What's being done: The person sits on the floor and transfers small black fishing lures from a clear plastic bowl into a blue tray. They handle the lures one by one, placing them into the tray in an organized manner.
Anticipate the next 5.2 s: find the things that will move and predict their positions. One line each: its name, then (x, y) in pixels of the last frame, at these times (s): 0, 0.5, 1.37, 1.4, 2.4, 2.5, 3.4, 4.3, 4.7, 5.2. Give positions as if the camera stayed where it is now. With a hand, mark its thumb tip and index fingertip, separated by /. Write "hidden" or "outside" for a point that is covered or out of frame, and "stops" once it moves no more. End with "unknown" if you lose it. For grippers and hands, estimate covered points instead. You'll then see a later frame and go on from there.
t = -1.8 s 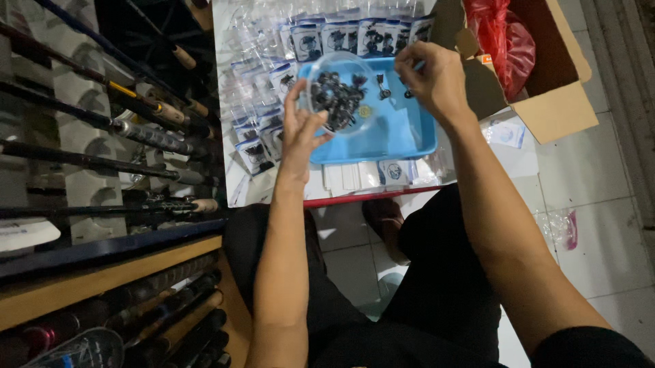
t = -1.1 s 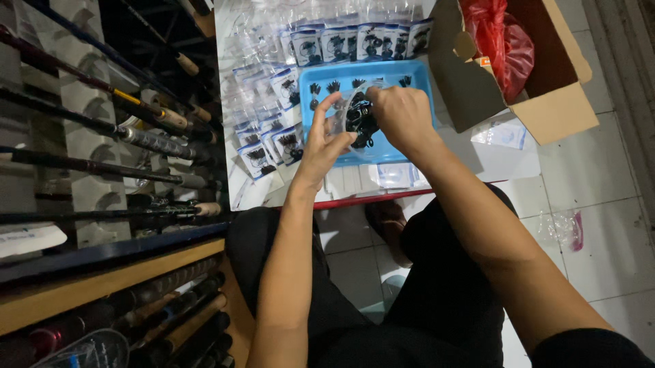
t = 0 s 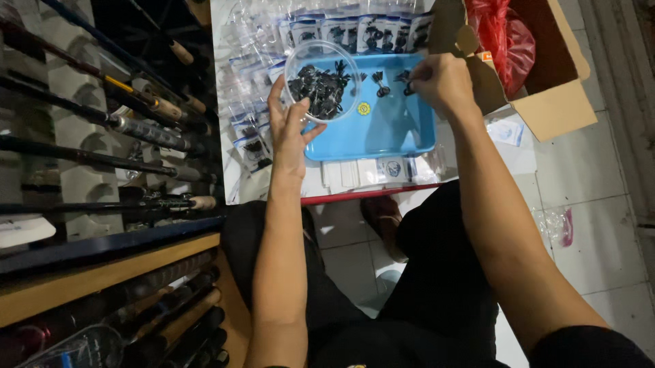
clear plastic bowl of black lures: (321, 82) (320, 82) (338, 90) (343, 93) (354, 99) (352, 97) (334, 86) (283, 67) (244, 71) (251, 72)
small black fishing lure: hidden hidden hidden hidden hidden hidden (352, 85) (358, 68) (328, 132) (322, 125)
left hand: (304, 102)/(284, 78) (302, 103)/(281, 79) (320, 109)/(302, 74) (327, 110)/(310, 75) (340, 115)/(323, 82) (337, 114)/(320, 82) (320, 105)/(301, 75) (271, 94)/(240, 69) (232, 100)/(200, 79) (238, 99)/(208, 77)
right hand: (420, 85)/(411, 79) (424, 82)/(416, 75) (349, 102)/(342, 98) (349, 105)/(342, 100) (353, 110)/(353, 107) (353, 106)/(355, 102) (358, 96)/(353, 88) (368, 72)/(362, 81) (332, 131)/(329, 138) (326, 128)/(326, 124)

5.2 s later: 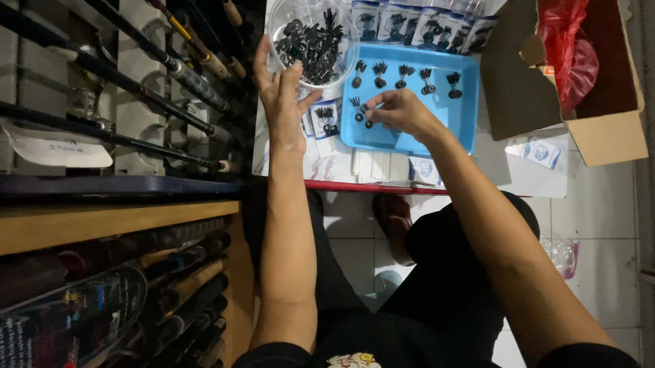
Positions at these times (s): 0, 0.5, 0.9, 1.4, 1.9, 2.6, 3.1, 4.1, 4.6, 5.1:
clear plastic bowl of black lures: (312, 42) (318, 44) (319, 43) (396, 76) (406, 87) (407, 83) (405, 81) (376, 59) (381, 64) (404, 80)
small black fishing lure: hidden hidden hidden hidden hidden hidden hidden (401, 82) (416, 67) (419, 72)
left hand: (295, 67)/(266, 40) (299, 69)/(270, 41) (299, 69)/(269, 39) (380, 94)/(365, 57) (391, 103)/(377, 67) (388, 96)/(371, 59) (388, 96)/(371, 62) (353, 79)/(337, 47) (361, 83)/(346, 49) (381, 92)/(367, 61)
right hand: (366, 116)/(366, 111) (370, 114)/(366, 101) (356, 111)/(356, 99) (411, 75)/(402, 71) (412, 89)/(404, 82) (425, 74)/(411, 69) (419, 83)/(405, 81) (407, 79)/(409, 74) (417, 65)/(420, 56) (417, 70)/(417, 58)

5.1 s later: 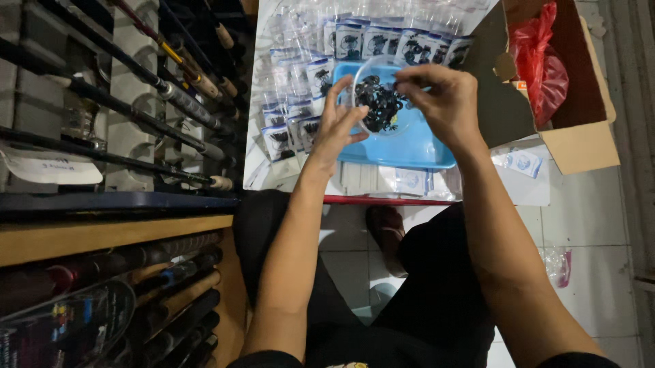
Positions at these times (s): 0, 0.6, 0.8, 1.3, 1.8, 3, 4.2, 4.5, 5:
clear plastic bowl of black lures: (387, 96) (387, 99) (377, 108) (406, 121) (405, 129) stops
small black fishing lure: (399, 88) (408, 88) (417, 83) (421, 83) (424, 84) (389, 98) (303, 69) stops
left hand: (365, 108)/(352, 79) (366, 110)/(357, 85) (355, 106)/(358, 83) (393, 111)/(392, 94) (392, 108)/(384, 89) (386, 108)/(394, 122) (308, 79)/(324, 88) stops
right hand: (397, 86)/(396, 76) (413, 79)/(413, 69) (425, 70)/(428, 60) (428, 70)/(431, 63) (432, 73)/(437, 62) (440, 58)/(434, 58) (354, 102)/(346, 99) (347, 141)/(354, 108) (353, 124)/(355, 116)

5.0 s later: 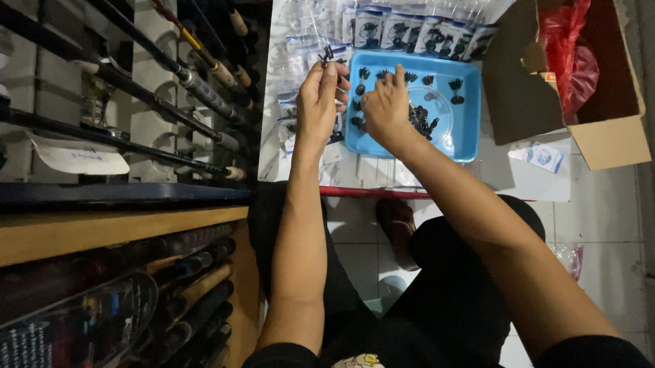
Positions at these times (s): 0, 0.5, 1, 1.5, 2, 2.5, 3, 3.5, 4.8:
clear plastic bowl of black lures: (422, 117) (422, 117) (487, 82) (471, 92) (366, 60) (349, 60) (354, 61) (357, 62) (359, 65)
small black fishing lure: (327, 55) (355, 73) (389, 96) (395, 108) (401, 119) (401, 119) (401, 119) (401, 119) (395, 115)
left hand: (331, 67)/(346, 76) (368, 87)/(361, 98) (384, 102)/(381, 107) (412, 94)/(394, 80) (350, 58)/(316, 41) (333, 63)/(305, 52) (339, 69)/(313, 50) (342, 70)/(318, 49) (344, 71)/(320, 51)
right hand: (369, 115)/(370, 106) (431, 93)/(452, 67) (513, 73)/(505, 75) (489, 84)/(484, 77) (424, 116)/(423, 112) (424, 122)/(425, 117) (415, 124)/(416, 113) (406, 128)/(412, 120) (394, 120)/(401, 123)

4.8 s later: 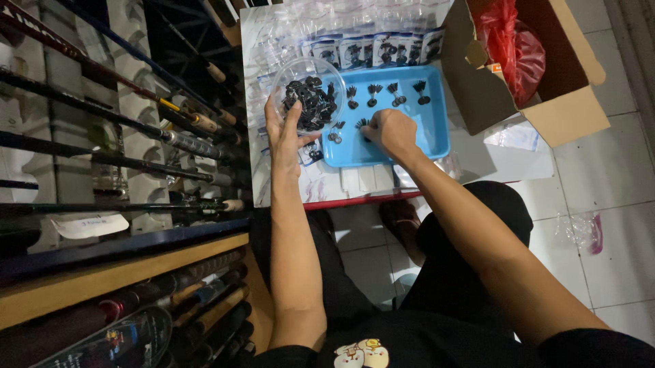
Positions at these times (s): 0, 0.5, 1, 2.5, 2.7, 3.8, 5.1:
clear plastic bowl of black lures: (308, 96) (308, 96) (308, 95) (370, 114) (367, 113) (321, 95) (363, 108)
left hand: (298, 103)/(277, 88) (297, 103)/(277, 87) (298, 102)/(276, 88) (358, 112)/(346, 94) (352, 111)/(340, 94) (303, 102)/(285, 87) (345, 105)/(335, 89)
right hand: (365, 130)/(372, 132) (362, 141)/(360, 132) (356, 137)/(354, 133) (390, 120)/(385, 118) (391, 112)/(384, 110) (369, 113)/(362, 107) (386, 116)/(388, 113)

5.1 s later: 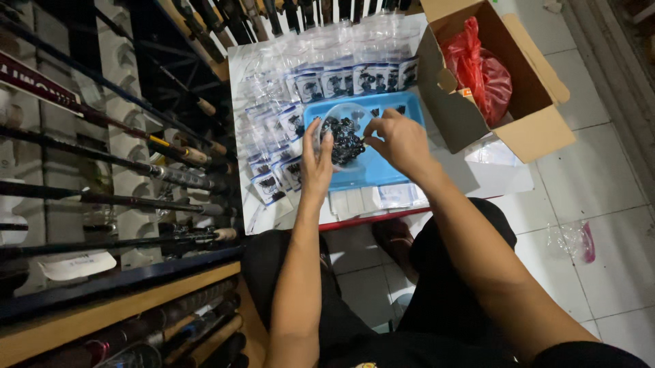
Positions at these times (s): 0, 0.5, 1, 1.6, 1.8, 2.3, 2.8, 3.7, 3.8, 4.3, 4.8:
clear plastic bowl of black lures: (346, 135) (340, 134) (337, 133) (351, 145) (352, 146) (351, 143) (310, 127) (311, 130) (311, 130) (346, 138) (352, 138)
small black fishing lure: (364, 140) (363, 123) (379, 108) (366, 129) (360, 128) (361, 121) (373, 139) (373, 148) (371, 148) hidden hidden
left hand: (328, 133)/(318, 119) (320, 131)/(312, 120) (319, 132)/(310, 120) (342, 135)/(334, 119) (342, 137)/(334, 121) (336, 137)/(329, 122) (288, 130)/(277, 116) (292, 130)/(280, 115) (293, 131)/(280, 116) (333, 138)/(323, 119) (336, 137)/(328, 118)
right hand: (368, 141)/(370, 138) (369, 118)/(368, 117) (386, 96)/(383, 105) (364, 118)/(365, 114) (360, 136)/(356, 113) (368, 132)/(363, 118) (381, 135)/(381, 129) (372, 157)/(372, 150) (371, 157)/(372, 150) (355, 141)/(357, 139) (354, 152)/(362, 150)

